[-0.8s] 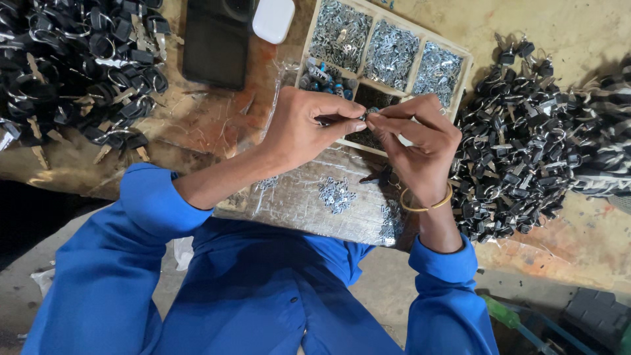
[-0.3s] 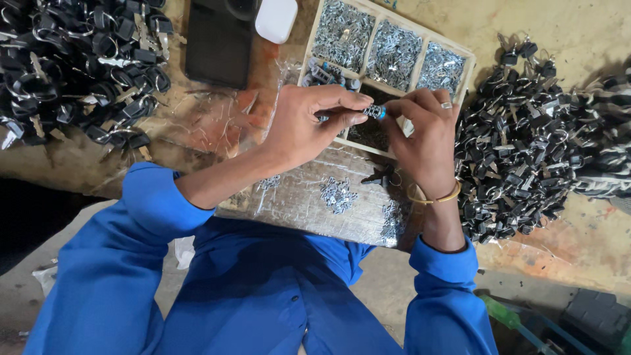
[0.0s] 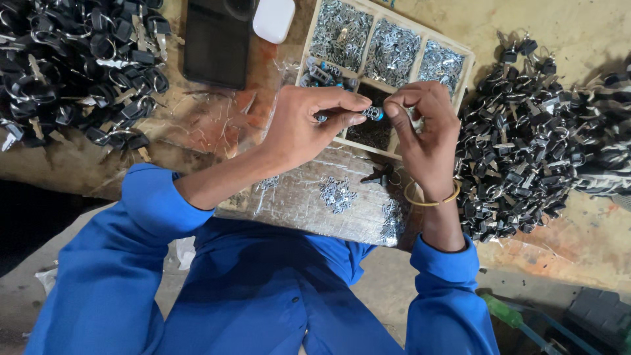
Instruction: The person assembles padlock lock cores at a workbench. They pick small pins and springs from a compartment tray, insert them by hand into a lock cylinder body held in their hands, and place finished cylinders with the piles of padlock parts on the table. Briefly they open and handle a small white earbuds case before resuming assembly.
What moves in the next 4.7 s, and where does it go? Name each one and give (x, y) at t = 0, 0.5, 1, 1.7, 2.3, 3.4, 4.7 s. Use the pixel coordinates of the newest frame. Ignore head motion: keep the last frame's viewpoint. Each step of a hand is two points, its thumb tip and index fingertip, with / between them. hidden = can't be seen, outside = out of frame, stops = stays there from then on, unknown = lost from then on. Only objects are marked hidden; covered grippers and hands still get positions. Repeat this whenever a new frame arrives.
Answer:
lock cylinder core with blue cap: (371, 113) (368, 116) (363, 117) (368, 117) (370, 115) (366, 116) (334, 200)
left hand: (358, 115)/(366, 102) (361, 120)/(365, 106) (356, 122)/(361, 112) (359, 123)/(362, 114) (357, 120)/(358, 110) (355, 120)/(359, 111) (321, 206)/(317, 195)
right hand: (388, 106)/(393, 102) (378, 113)/(377, 104) (371, 121)/(373, 106) (383, 119)/(380, 111) (375, 117)/(383, 111) (380, 120)/(379, 110) (328, 275)/(335, 257)

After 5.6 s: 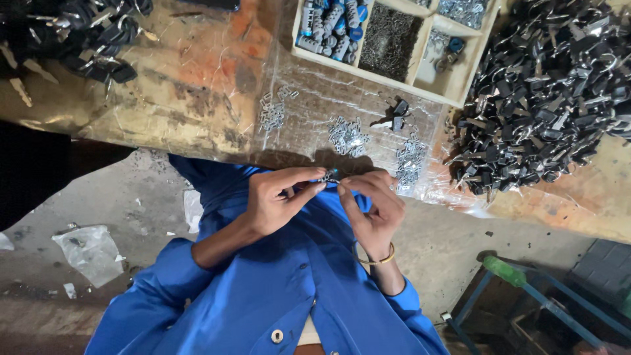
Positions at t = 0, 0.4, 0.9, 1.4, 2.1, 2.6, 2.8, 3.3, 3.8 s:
lock cylinder core with blue cap: (327, 177) (328, 176) (326, 174) (324, 173) (279, 164) (268, 155) (276, 159) (293, 162) (291, 159)
left hand: (319, 187)/(320, 171) (318, 186)/(321, 175) (316, 186)/(316, 172) (317, 186)/(316, 171) (272, 177)/(266, 164) (261, 170)/(256, 157) (269, 173)/(265, 161) (286, 175)/(284, 160) (284, 171)/(282, 157)
right hand: (342, 188)/(349, 184) (336, 187)/(341, 176) (359, 194)/(366, 185) (341, 188)/(341, 180) (296, 134)/(298, 109) (297, 176)/(311, 139) (304, 180)/(304, 164) (313, 180)/(316, 173) (300, 166)/(312, 149)

